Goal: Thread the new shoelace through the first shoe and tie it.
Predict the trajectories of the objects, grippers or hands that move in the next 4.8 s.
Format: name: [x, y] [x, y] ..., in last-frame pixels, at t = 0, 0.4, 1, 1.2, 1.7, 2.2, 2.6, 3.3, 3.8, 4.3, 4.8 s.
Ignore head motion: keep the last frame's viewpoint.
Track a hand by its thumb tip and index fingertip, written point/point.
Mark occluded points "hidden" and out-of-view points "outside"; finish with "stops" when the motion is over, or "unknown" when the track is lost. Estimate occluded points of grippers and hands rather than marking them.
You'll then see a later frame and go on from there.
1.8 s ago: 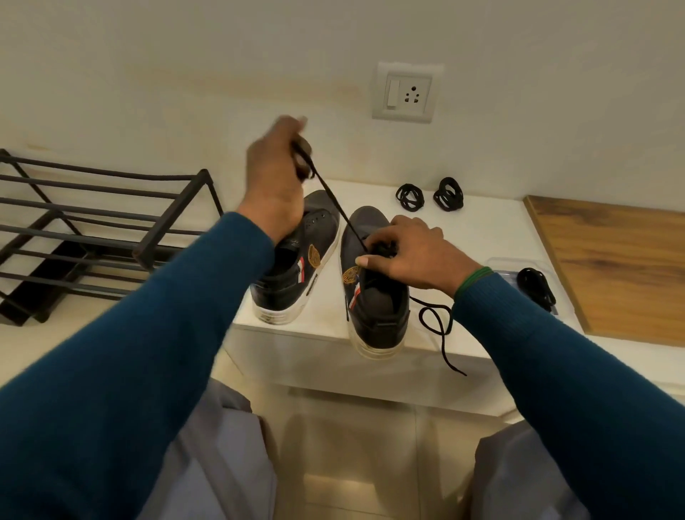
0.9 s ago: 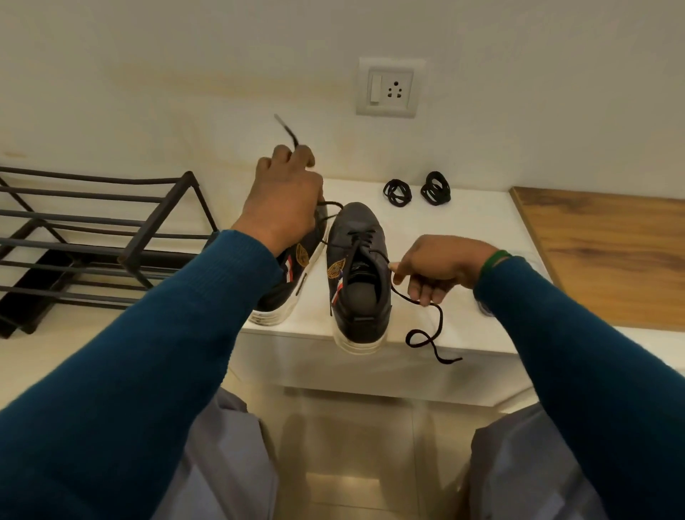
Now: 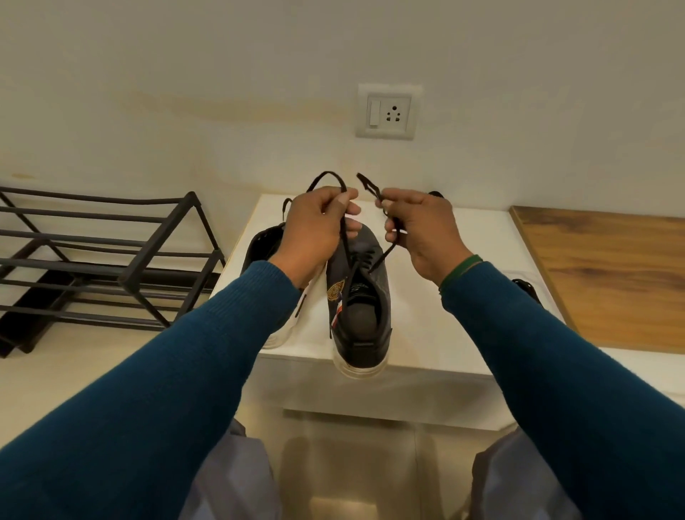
black shoelace: [364, 263] [358, 247] [357, 253] [358, 246] [350, 249] [348, 250] [364, 251] [357, 268] [363, 268] [364, 261] [363, 253]
left hand: [349, 200]/[360, 197] [356, 233]/[357, 232] [354, 233]/[354, 238] [350, 224]/[351, 229] [337, 224]/[340, 227] [338, 228]/[340, 232] [318, 254]/[306, 262] [339, 264]/[341, 272] [339, 268]/[339, 273] [333, 204]/[348, 227] [362, 217]/[369, 215]
right hand: [382, 215]/[376, 207] [368, 243]/[369, 217] [369, 247]/[354, 244] [363, 257]/[360, 258] [355, 250]/[356, 217] [356, 244]/[356, 242] [473, 194]/[476, 182] [368, 257]/[372, 261] [391, 264]/[388, 267] [405, 209]/[399, 220] [368, 227]/[350, 219]

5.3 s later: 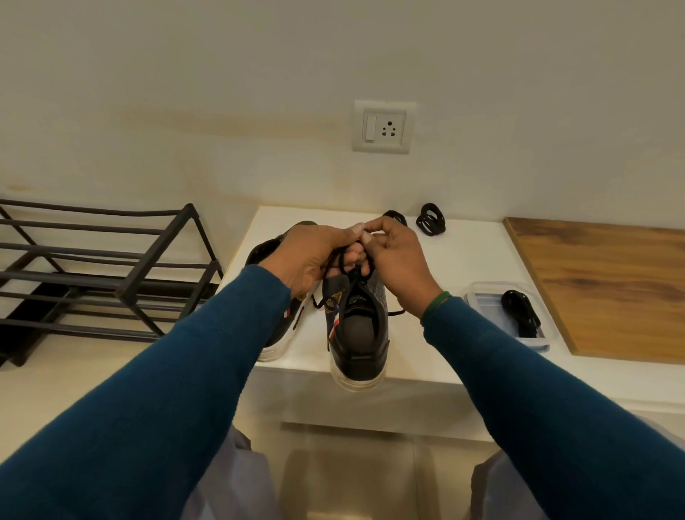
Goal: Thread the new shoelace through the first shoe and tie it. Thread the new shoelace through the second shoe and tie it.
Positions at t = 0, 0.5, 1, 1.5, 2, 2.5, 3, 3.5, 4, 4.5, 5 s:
dark grey sneaker with white sole: [356, 314] [356, 314] [356, 314] [356, 314] [356, 314] [358, 310] [337, 306] [297, 291] [260, 278] stops
dark grey sneaker with white sole: [291, 306] [291, 306] [291, 306] [291, 306] [291, 306] [291, 306] [247, 284] [321, 245] [357, 296] [349, 299] [350, 318]
black shoelace: [355, 269] [359, 265] [358, 260] [358, 282] [356, 279] [360, 265] [335, 268] [302, 263] [267, 257] stops
black shoelace: [520, 311] [520, 311] [520, 311] [520, 311] [520, 311] [520, 311] [520, 311] [520, 311] [515, 304] [510, 298] [438, 234]
left hand: [361, 229]/[362, 237] [353, 233]/[358, 252] [352, 226]/[353, 243] [351, 239]/[347, 250] [323, 267]/[328, 281] [333, 271]/[348, 238] [260, 275]/[242, 279] [329, 240]/[313, 247] [352, 299]/[339, 303] [355, 305]/[341, 307] [436, 291]/[423, 255]
right hand: [365, 234]/[359, 235] [372, 244]/[365, 238] [364, 250]/[361, 249] [368, 347]/[357, 344] [382, 284]/[383, 297] [381, 257]/[385, 249] [347, 266]/[345, 262] [381, 280]/[380, 266] [506, 313]/[507, 303] [509, 273]/[511, 274] [437, 209]/[431, 198]

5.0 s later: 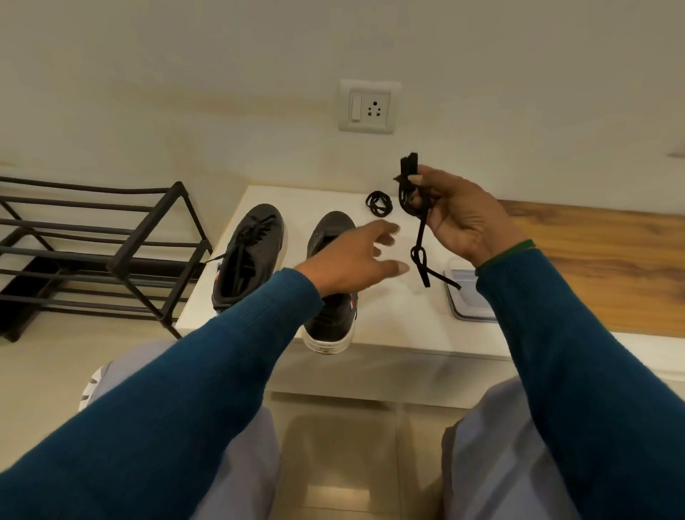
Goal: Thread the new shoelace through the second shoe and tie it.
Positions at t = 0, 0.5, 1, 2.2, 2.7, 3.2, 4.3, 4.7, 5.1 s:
black shoelace: [414, 209] [384, 267] [384, 268] [397, 258] [392, 274] [421, 258] [417, 250] [398, 259] [408, 247]
left hand: [410, 262]/[400, 229] [357, 247]/[359, 252] [360, 233]/[363, 238] [319, 242]/[328, 248] [331, 248]/[332, 252] [333, 249]/[339, 250] [334, 246]/[332, 252] [312, 205]/[314, 213] [310, 244]/[310, 246]
right hand: [412, 185]/[408, 175] [395, 248]/[395, 251] [362, 316]/[378, 315] [415, 216]/[410, 205] [365, 237]/[358, 239] [352, 249]/[352, 253] [340, 236]/[340, 243] [336, 233]/[334, 226] [326, 226]/[326, 231]

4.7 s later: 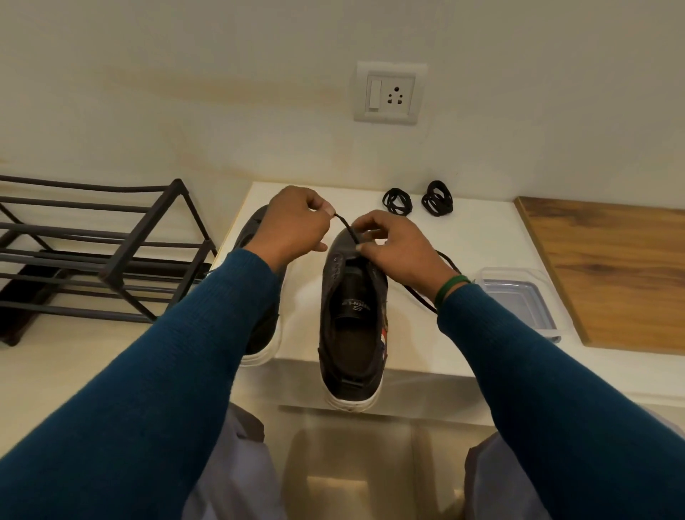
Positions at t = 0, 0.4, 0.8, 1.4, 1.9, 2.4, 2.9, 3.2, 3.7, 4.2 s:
dark grey sneaker with white sole: [353, 315] [353, 315] [351, 318] [353, 317] [354, 315] [335, 310] [347, 314] [351, 318] [383, 323] [384, 324]
black shoelace: [428, 273] [439, 258] [434, 260] [435, 266] [435, 263] [432, 263] [434, 262] [434, 262] [313, 208] [325, 293]
left hand: [328, 210]/[330, 218] [325, 253]/[324, 255] [307, 257]/[315, 256] [313, 254]/[321, 256] [309, 243]/[311, 247] [302, 246]/[303, 245] [335, 250]/[335, 254] [322, 245]/[326, 253] [263, 157]/[275, 156] [344, 261]/[342, 265]
right hand: [354, 242]/[352, 233] [343, 233]/[343, 238] [331, 250]/[330, 254] [326, 252]/[327, 244] [330, 242]/[323, 246] [325, 250]/[317, 240] [343, 247]/[335, 249] [328, 249]/[327, 250] [348, 272]/[349, 262] [347, 273]/[344, 263]

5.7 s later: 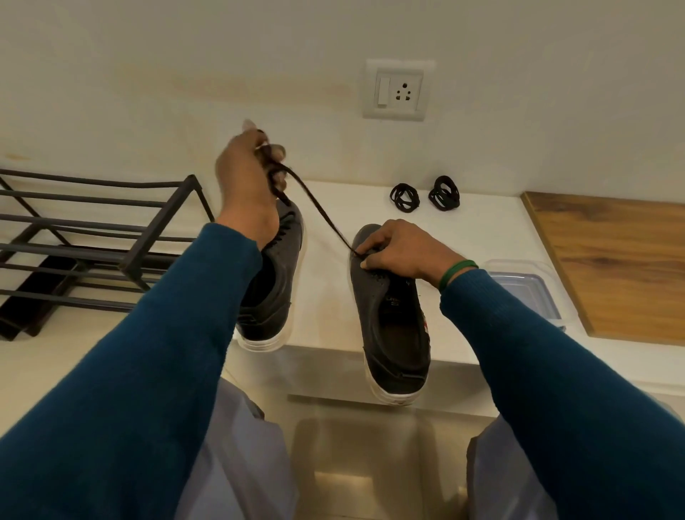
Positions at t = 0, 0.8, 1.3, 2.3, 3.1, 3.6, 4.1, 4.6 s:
black shoelace: [316, 204] [351, 250] [405, 257] [392, 255] outside outside outside outside
left hand: [255, 131]/[268, 142] [360, 217]/[344, 233] [348, 208]/[340, 212] [309, 219]/[326, 204] unknown
right hand: [362, 261]/[353, 249] [367, 254]/[355, 250] [444, 204]/[434, 204] [443, 240]/[435, 244] unknown

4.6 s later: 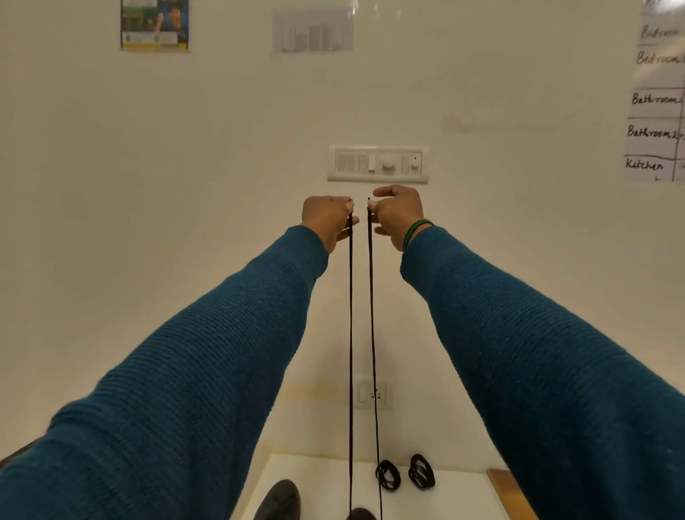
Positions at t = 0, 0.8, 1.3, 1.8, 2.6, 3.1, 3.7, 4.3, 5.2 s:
dark grey sneaker with white sole: [361, 515] outside outside stops
black shoelace: [369, 359] outside outside outside [384, 351] [383, 339] [382, 363] outside outside
left hand: [351, 209]/[354, 204] outside outside [329, 487]/[344, 484] [376, 226]/[373, 222] [377, 219]/[371, 207] [374, 225]/[370, 216] [345, 457]/[350, 453] outside
right hand: [372, 209]/[372, 200] outside outside [388, 483]/[378, 481] [388, 233]/[385, 226] [385, 216]/[393, 204] [384, 224]/[391, 215] [398, 476]/[395, 472] outside

